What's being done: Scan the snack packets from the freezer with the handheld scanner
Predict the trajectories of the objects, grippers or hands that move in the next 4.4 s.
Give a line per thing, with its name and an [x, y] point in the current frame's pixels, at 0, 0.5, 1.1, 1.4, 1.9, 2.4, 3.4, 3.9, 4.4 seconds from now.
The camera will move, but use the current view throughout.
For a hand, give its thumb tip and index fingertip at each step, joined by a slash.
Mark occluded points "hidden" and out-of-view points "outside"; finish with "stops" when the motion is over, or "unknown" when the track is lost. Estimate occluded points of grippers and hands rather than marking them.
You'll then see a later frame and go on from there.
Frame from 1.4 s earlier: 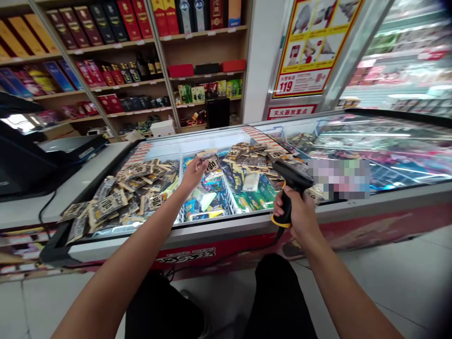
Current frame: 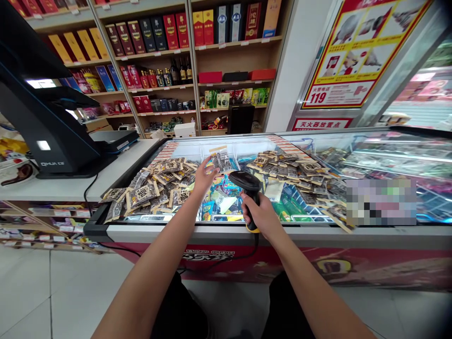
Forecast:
black and yellow barcode scanner: [249, 195] [250, 195] [272, 195] [275, 195] [334, 204] [333, 202] [331, 203] [278, 195] [257, 195]
tan-edged snack packet: [220, 160] [221, 159] [172, 177] hidden hidden hidden hidden hidden hidden
tan-edged snack packet: hidden hidden hidden hidden hidden [274, 170] [232, 197] [231, 191] [219, 162]
left hand: [221, 167]/[211, 156] [222, 166]/[213, 155] [177, 184]/[181, 180] [182, 187]/[191, 185] [271, 182]/[281, 169] [278, 170]/[282, 169] [229, 189]/[220, 190] [226, 186]/[223, 181] [215, 169]/[209, 165]
right hand: [236, 192]/[243, 199] [236, 192]/[245, 201] [267, 189]/[264, 191] [272, 190]/[267, 192] [329, 198]/[323, 199] [327, 197]/[320, 199] [322, 198]/[319, 200] [269, 193]/[269, 193] [247, 192]/[247, 194]

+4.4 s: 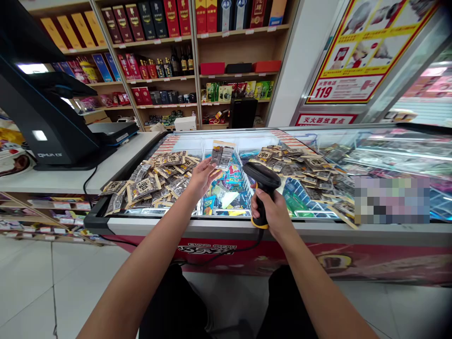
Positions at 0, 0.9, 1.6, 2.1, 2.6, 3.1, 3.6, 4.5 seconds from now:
black and yellow barcode scanner: [262, 189] [245, 190] [298, 189] [332, 193] [355, 192] [352, 190] [337, 189] [249, 189]
tan-edged snack packet: [222, 155] [215, 152] [175, 168] hidden hidden hidden hidden hidden
tan-edged snack packet: hidden hidden hidden hidden [263, 159] [261, 158] [252, 159] [230, 162]
left hand: [218, 163]/[211, 159] [217, 160]/[206, 165] [182, 176]/[187, 178] [196, 179]/[195, 176] [263, 162]/[252, 155] [263, 154]/[252, 158] unknown
right hand: [252, 186]/[252, 188] [233, 188]/[239, 197] [293, 184]/[289, 186] [327, 189]/[321, 190] [354, 184]/[342, 188] [351, 183]/[339, 187] [332, 183]/[325, 185] [240, 187]/[241, 193]

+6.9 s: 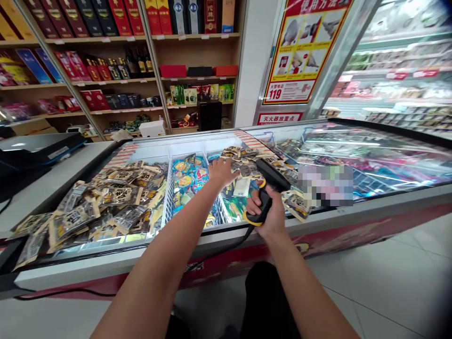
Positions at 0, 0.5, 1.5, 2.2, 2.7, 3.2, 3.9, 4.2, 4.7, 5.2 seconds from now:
black and yellow barcode scanner: [268, 187] [265, 188] [218, 204] [216, 204] [241, 198] [240, 198] [283, 192] [279, 190] [275, 189] [253, 196]
tan-edged snack packet: hidden [212, 170] [186, 155] [186, 155] [105, 173] hidden hidden hidden hidden hidden
tan-edged snack packet: hidden hidden hidden hidden hidden hidden hidden [240, 173] [215, 165] [183, 164]
left hand: [239, 171]/[231, 160] [211, 182]/[207, 167] [184, 158]/[180, 152] [185, 159]/[186, 154] [112, 177]/[124, 168] [93, 203]/[100, 190] [248, 176]/[236, 165] [254, 171]/[238, 166] [219, 169]/[214, 165] [185, 166]/[178, 159]
right hand: [263, 185]/[258, 187] [262, 181]/[260, 185] [208, 203]/[211, 204] [204, 205]/[209, 207] [235, 197]/[235, 198] [233, 196]/[232, 196] [284, 188]/[278, 189] [278, 186]/[273, 187] [274, 185]/[268, 188] [244, 191]/[244, 192]

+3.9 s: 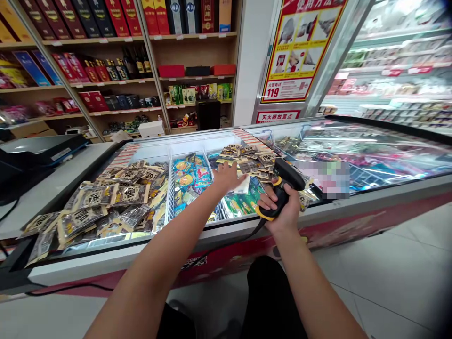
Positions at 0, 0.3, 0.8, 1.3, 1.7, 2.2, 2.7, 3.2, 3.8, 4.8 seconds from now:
black and yellow barcode scanner: [282, 186] [277, 185] [274, 184] [253, 191] [220, 203] [214, 210] [215, 208] [238, 199] [241, 197] [277, 190]
tan-edged snack packet: hidden [239, 171] [215, 163] [185, 163] [181, 161] [182, 159] [188, 160] [111, 175] hidden hidden
left hand: [247, 174]/[236, 163] [253, 168]/[238, 164] [219, 167]/[214, 164] [186, 165]/[179, 158] [182, 164]/[172, 158] [182, 163]/[173, 158] [188, 168]/[183, 159] [108, 179]/[120, 164] [114, 184]/[121, 173] [225, 153]/[225, 145]
right hand: [282, 183]/[277, 184] [277, 181]/[272, 182] [273, 180]/[268, 183] [245, 187]/[245, 188] [209, 205]/[212, 205] [202, 211]/[207, 214] [205, 209]/[208, 212] [230, 196]/[230, 196] [234, 196]/[234, 195] [275, 186]/[267, 188]

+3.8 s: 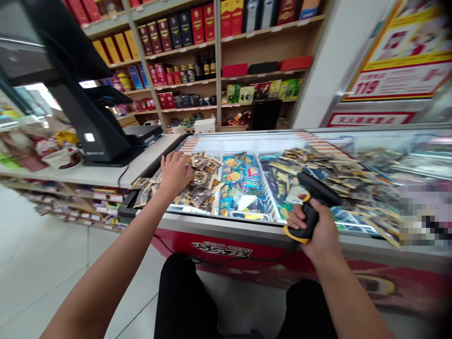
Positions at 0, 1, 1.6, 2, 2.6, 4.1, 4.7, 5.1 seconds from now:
black and yellow barcode scanner: [311, 202] [367, 206] [366, 204] [364, 205] [366, 206] [282, 207] [281, 207] [291, 206]
tan-edged snack packet: hidden hidden [294, 153] [291, 146] [250, 172] [240, 165] [240, 167] [234, 161]
left hand: [188, 166]/[192, 158] [286, 155]/[287, 147] [293, 158]/[295, 154] [286, 143]/[288, 146] [246, 161]/[241, 168] [244, 161]/[236, 157] [245, 163]/[238, 161] [228, 164]/[239, 157]
right hand: [305, 199]/[300, 199] [365, 201]/[349, 201] [361, 198]/[349, 201] [359, 200]/[347, 200] [360, 199]/[349, 201] [268, 203]/[274, 207] [266, 204]/[276, 212] [281, 201]/[281, 204]

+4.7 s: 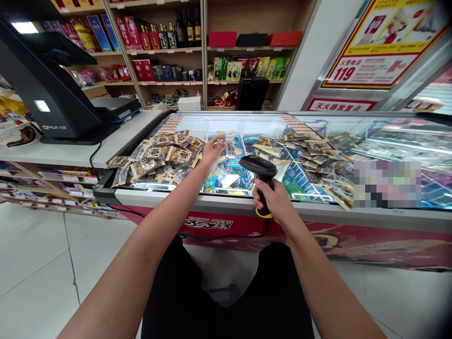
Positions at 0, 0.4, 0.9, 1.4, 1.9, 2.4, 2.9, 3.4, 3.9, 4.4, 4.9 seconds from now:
black and yellow barcode scanner: [261, 181] [270, 179] [279, 176] [391, 185] [420, 190] [415, 187] [304, 162] [262, 177] [258, 179] [266, 178] [265, 178]
tan-edged snack packet: [226, 145] [219, 138] hidden hidden hidden hidden hidden hidden hidden hidden hidden
tan-edged snack packet: hidden hidden hidden hidden [310, 152] [285, 138] [233, 145] [229, 144] [226, 144] [211, 132] hidden
left hand: [231, 141]/[224, 139] [214, 141]/[225, 134] [192, 156]/[196, 148] [275, 168]/[278, 159] [320, 159]/[321, 150] [280, 141]/[280, 141] [231, 136]/[226, 143] unknown
right hand: [248, 178]/[257, 186] [261, 175]/[261, 178] [273, 172]/[269, 175] [392, 174]/[377, 180] [425, 181]/[406, 185] [410, 179]/[398, 181] [297, 157]/[294, 160] [252, 172]/[252, 179] [249, 175]/[251, 185] [259, 171]/[256, 175] [259, 173]/[256, 176]

